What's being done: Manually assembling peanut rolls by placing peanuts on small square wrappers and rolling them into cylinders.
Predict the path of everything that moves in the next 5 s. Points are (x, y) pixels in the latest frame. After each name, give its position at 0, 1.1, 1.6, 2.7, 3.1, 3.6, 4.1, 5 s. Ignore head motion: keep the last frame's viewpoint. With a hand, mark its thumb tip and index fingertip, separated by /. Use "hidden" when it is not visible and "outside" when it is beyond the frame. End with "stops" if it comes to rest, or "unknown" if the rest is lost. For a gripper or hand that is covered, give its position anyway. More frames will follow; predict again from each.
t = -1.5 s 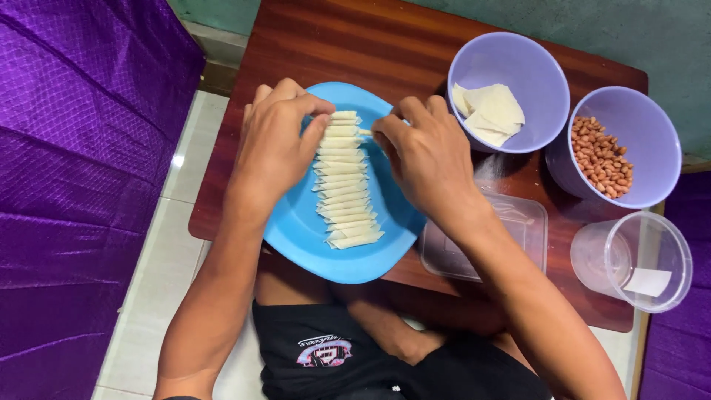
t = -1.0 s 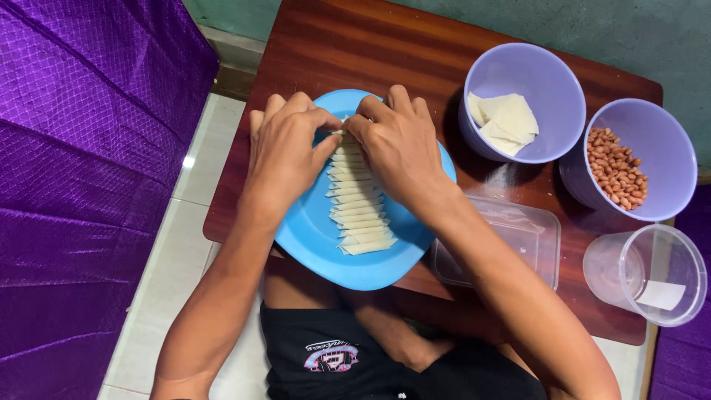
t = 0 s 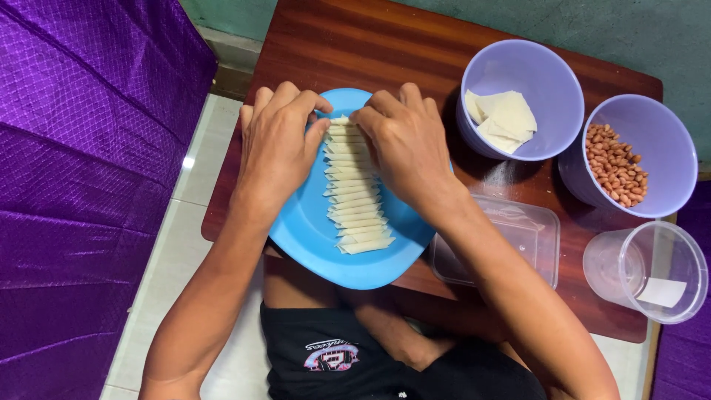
blue plastic plate: (355, 189) (354, 191) (344, 169) stops
rolled peanut wrapper: (341, 121) (384, 118) stops
purple bowl of wrappers: (521, 101) (565, 130) (574, 167) (697, 182) stops
small square wrapper: hidden hidden hidden (562, 224) (553, 244) (533, 261) (524, 269) (521, 268)
left hand: (324, 126)/(325, 117) (423, 265)/(440, 223) (428, 217)/(430, 184) (568, 237)/(563, 186) (558, 244)/(548, 255) (545, 254)/(531, 271) (539, 259)/(525, 271) (529, 267)/(530, 267)
right hand: (365, 123)/(360, 126) (542, 191)/(546, 172) (548, 223)/(539, 217) (585, 241)/(569, 233) (565, 254)/(554, 236) (546, 262)/(562, 227) (526, 268)/(522, 259) (525, 273)/(526, 256)

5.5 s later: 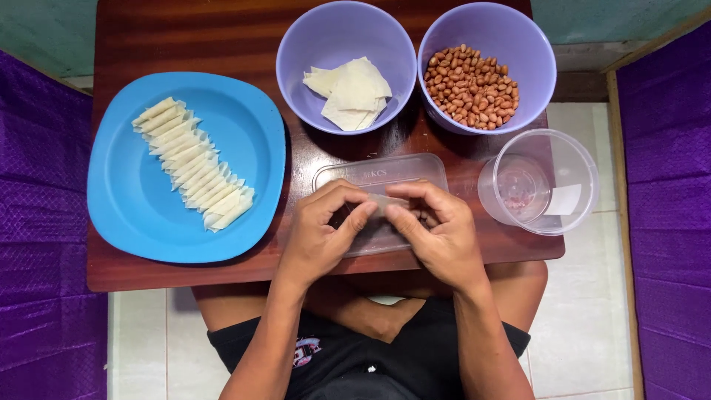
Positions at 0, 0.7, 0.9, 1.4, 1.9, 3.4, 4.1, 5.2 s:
small square wrapper: (382, 204) (384, 204) (370, 206) (379, 210) (382, 212) (385, 209) (385, 213) (369, 215)
left hand: (375, 206)/(378, 206) (372, 202)/(377, 205) (385, 218)/(379, 194) (378, 210)/(384, 207) (372, 205)/(381, 205) (374, 205)/(379, 199) (383, 217)/(383, 209) (364, 199)/(367, 205)
right hand: (389, 211)/(385, 195) (395, 197)/(394, 189) (387, 206)/(385, 199) (381, 206)/(381, 202) (386, 209)/(383, 202) (395, 203)/(401, 196) (386, 208)/(387, 200) (376, 222)/(382, 215)

